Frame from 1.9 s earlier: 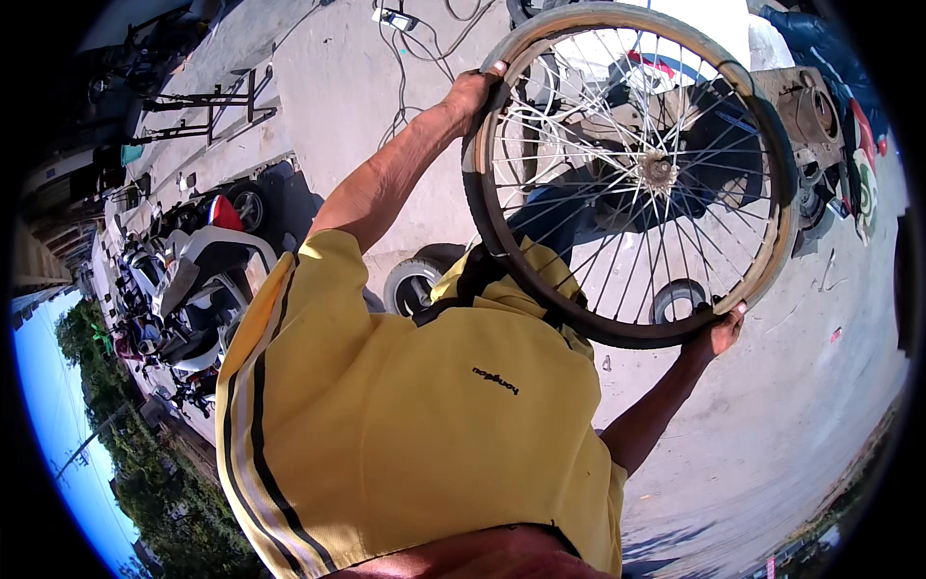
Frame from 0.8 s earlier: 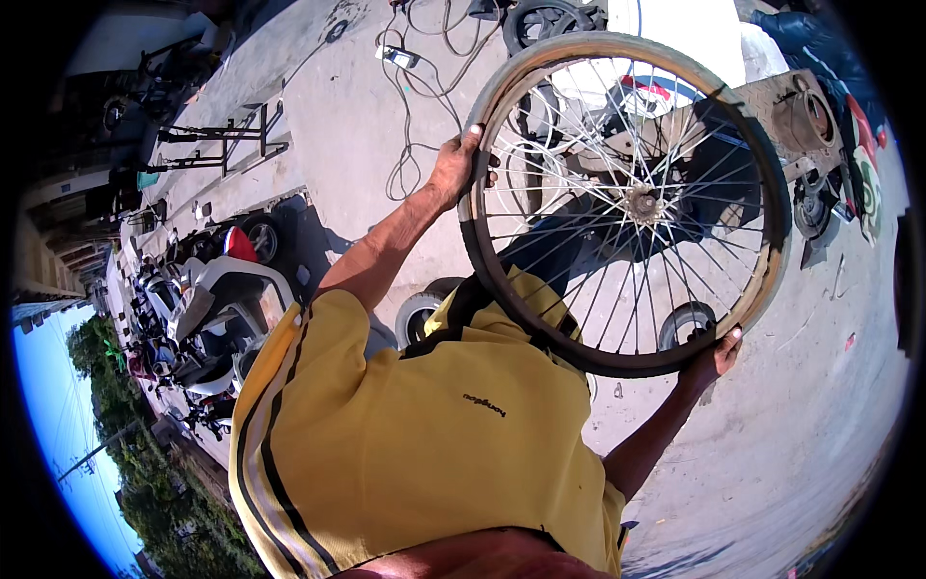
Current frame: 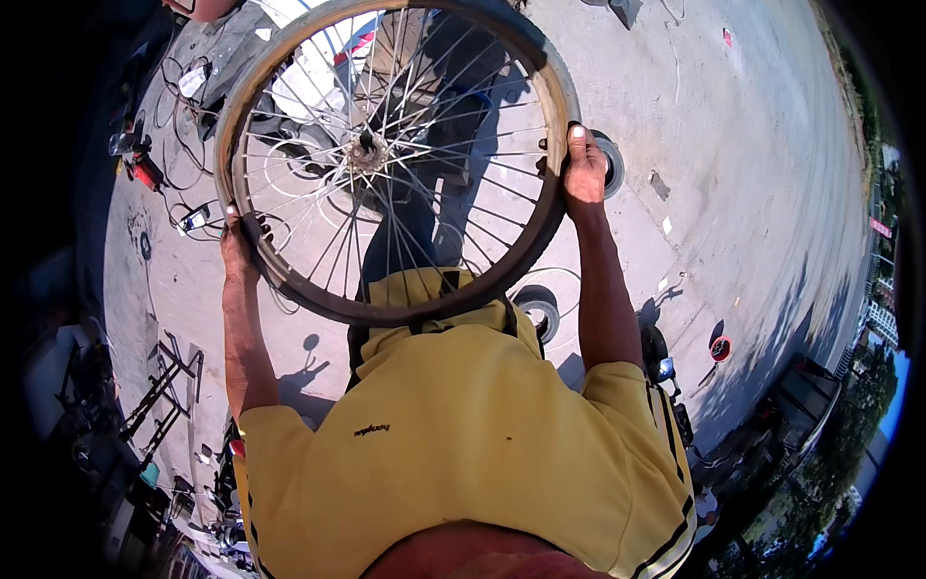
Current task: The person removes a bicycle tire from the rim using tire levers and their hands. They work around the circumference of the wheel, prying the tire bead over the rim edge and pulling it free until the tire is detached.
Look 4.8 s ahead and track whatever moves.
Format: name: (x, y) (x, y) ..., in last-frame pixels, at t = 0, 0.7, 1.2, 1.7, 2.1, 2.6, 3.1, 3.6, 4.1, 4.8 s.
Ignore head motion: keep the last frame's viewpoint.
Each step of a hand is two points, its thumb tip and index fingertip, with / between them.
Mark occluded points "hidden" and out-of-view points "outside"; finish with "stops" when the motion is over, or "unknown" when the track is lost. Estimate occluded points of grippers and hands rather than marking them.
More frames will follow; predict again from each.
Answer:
left hand: (229, 206)/(249, 212) (220, 171)/(236, 173) (221, 174)/(226, 176) (496, 43)/(512, 7) (511, 38)/(503, 20) (521, 36)/(498, 22) (490, 42)/(524, 23) (503, 29)/(516, 18) (501, 45)/(493, 22) (511, 46)/(515, 29)
right hand: (581, 126)/(557, 132) (557, 85)/(566, 93) (547, 67)/(553, 77) (544, 67)/(538, 78) (538, 64)/(542, 77) (541, 58)/(540, 78) (542, 64)/(538, 85) (531, 59)/(535, 85) (528, 61)/(530, 87) (546, 102)/(528, 119)

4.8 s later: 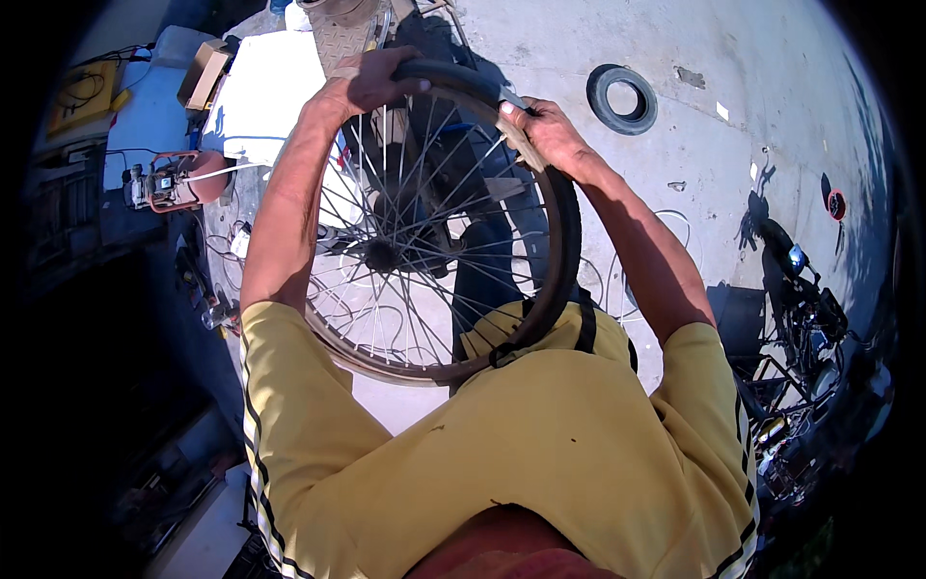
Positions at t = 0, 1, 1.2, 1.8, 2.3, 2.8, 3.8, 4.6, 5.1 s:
spoked bicycle wheel with tire: (394, 243) (400, 244) (397, 242) (392, 246) (409, 243) (407, 238) stops
left hand: (431, 83)/(426, 62) (480, 84)/(459, 72) (468, 88)/(448, 74) (360, 114)/(330, 86) (336, 120)/(312, 122) (293, 245)/(257, 240) (315, 333)/(341, 313) (301, 292)/(319, 290) (295, 299)/(322, 293)
right hand: (501, 104)/(504, 125) (533, 190)/(558, 185) (536, 190)/(564, 181) (452, 89)/(462, 55) (421, 71)/(442, 61) (429, 59)/(443, 50) (418, 53)/(431, 41) (427, 54)/(436, 48) (417, 56)/(433, 45)

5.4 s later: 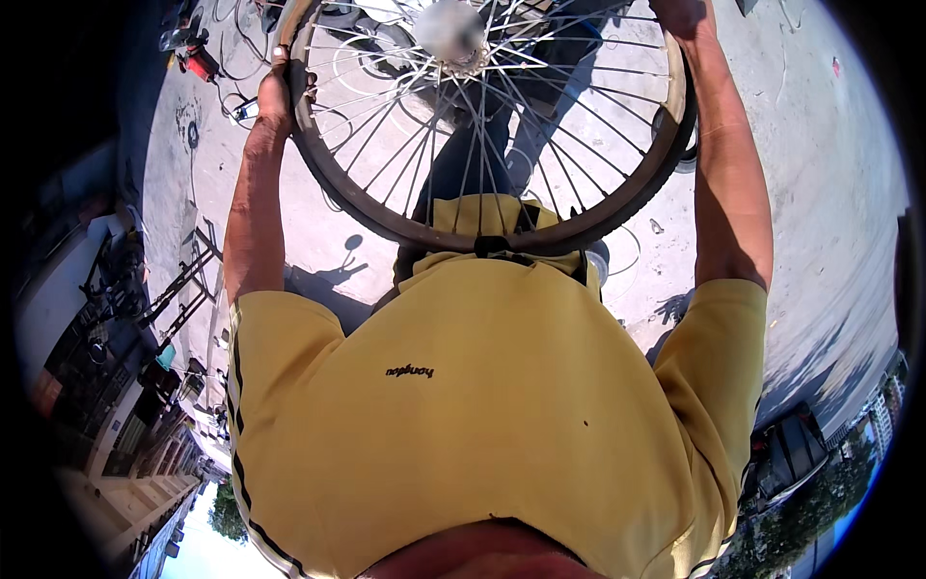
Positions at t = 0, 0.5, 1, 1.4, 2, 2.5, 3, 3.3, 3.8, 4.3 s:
spoked bicycle wheel with tire: (470, 61) (457, 54) (477, 53) (485, 47) (475, 49) (487, 58) (484, 67) (482, 71) (483, 73) (479, 33)
left hand: (280, 47)/(303, 65) (274, 58)/(301, 71) (314, 140)/(346, 142) (437, 208)/(467, 208) (303, 36)/(263, 34) (308, 17)/(322, 34) outside outside/(316, 0) outside outside
right hand: outside (654, 87)/(708, 82) (632, 179)/(622, 169) (643, 162)/(645, 146) (676, 122)/(671, 109) (678, 133)/(681, 120) (683, 110)/(681, 98) (686, 113)/(686, 98) (700, 132)/(701, 119) outside

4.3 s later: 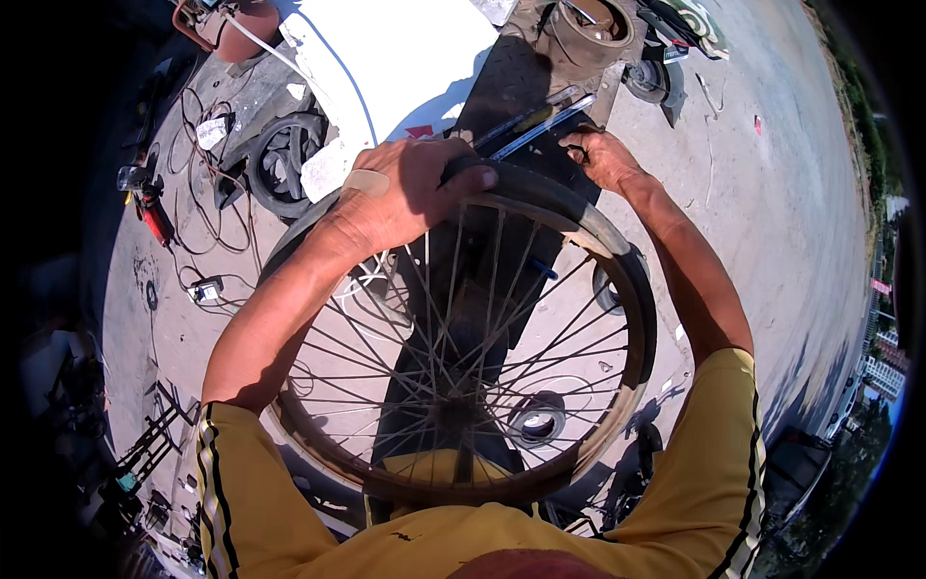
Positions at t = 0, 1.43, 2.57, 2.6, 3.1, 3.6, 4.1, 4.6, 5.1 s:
long metal tire lever: (540, 130) (642, 174) (659, 117) (658, 116) (644, 110) (635, 102) (638, 103) (629, 105) (596, 86)
left hand: (489, 180)/(456, 162) (522, 194)/(484, 182) (521, 175)/(486, 174) (520, 175)/(486, 174) (522, 177)/(488, 176) stops
right hand: (578, 148)/(564, 139) (626, 182)/(627, 169) (754, 43)/(705, 82) (749, 43)/(702, 79) (727, 11)/outside outside/(688, 57) (713, 1)/(686, 44) outside/(665, 51) outside/(617, 42)

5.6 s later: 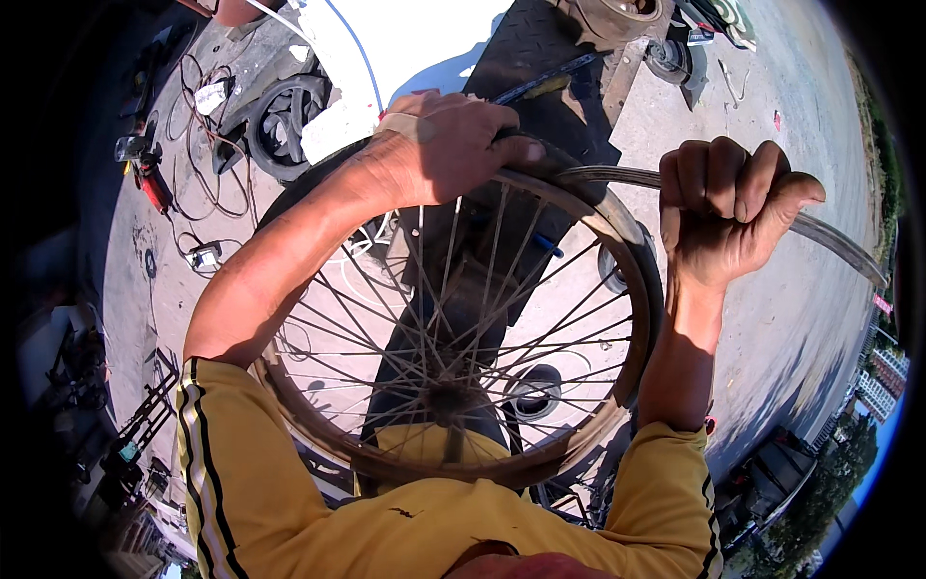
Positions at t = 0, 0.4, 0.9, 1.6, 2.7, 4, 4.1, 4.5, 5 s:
spoked bicycle wheel with tire: (450, 371) (450, 370) (460, 363) (465, 356) (451, 376) stops
long metal tire lever: (723, 194) (688, 301) (624, 330) (588, 332) (732, 273) (630, 160) (707, 150) (688, 325) (763, 189)
left hand: (531, 149)/(497, 138) (518, 158)/(496, 145) (501, 157)/(497, 135) (508, 166)/(506, 140) (528, 164)/(528, 145) (513, 192)/(526, 145) (517, 192)/(532, 143) (475, 169)/(463, 112) (479, 171)/(460, 133)
right hand: (820, 199)/(739, 211) (759, 347)/(685, 330) (585, 381)/(610, 374) (541, 376)/(567, 386) (807, 270)/(747, 295) (603, 151)/(619, 151) (692, 142)/(695, 139) (681, 319)/(662, 300) (746, 187)/(722, 239)

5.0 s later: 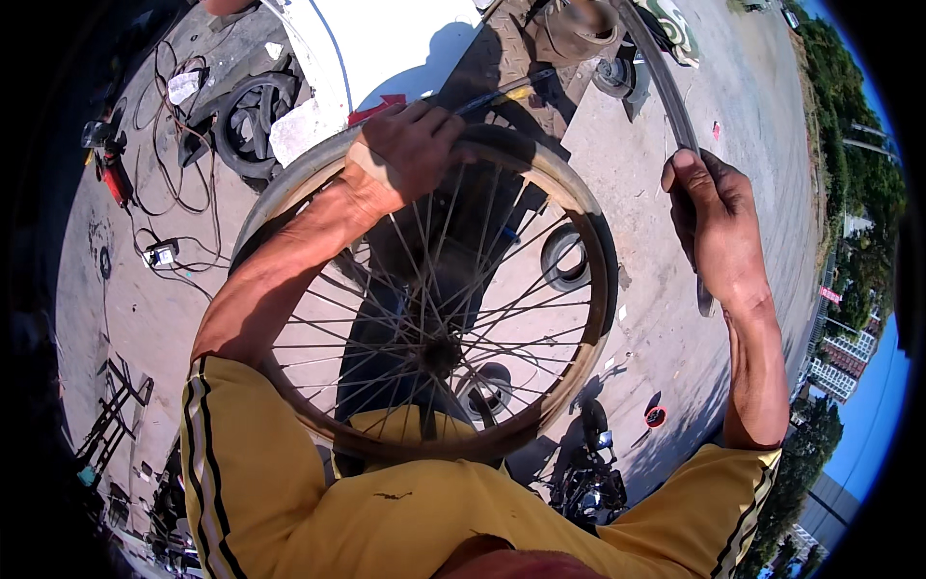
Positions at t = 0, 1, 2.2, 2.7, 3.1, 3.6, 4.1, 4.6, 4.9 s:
long metal tire lever: (690, 155) (639, 201) (668, 175) (676, 221) (665, 231) (652, 237) (601, 237) (739, 154) (631, 226)
left hand: (468, 153)/(455, 121) (461, 150)/(458, 94) (473, 162)/(477, 104) (517, 177)/(520, 143) (517, 173)/(519, 141) (462, 156)/(468, 105) (448, 148)/(455, 118) (434, 148)/(446, 107) (439, 151)/(445, 114)
right hand: (677, 153)/(663, 193) (639, 202)/(629, 220) (660, 172)/(643, 197) (702, 209)/(670, 222) (704, 214)/(684, 248) (642, 240)/(624, 265) (627, 226)/(616, 252) (737, 149)/(710, 170) (617, 225)/(626, 269)

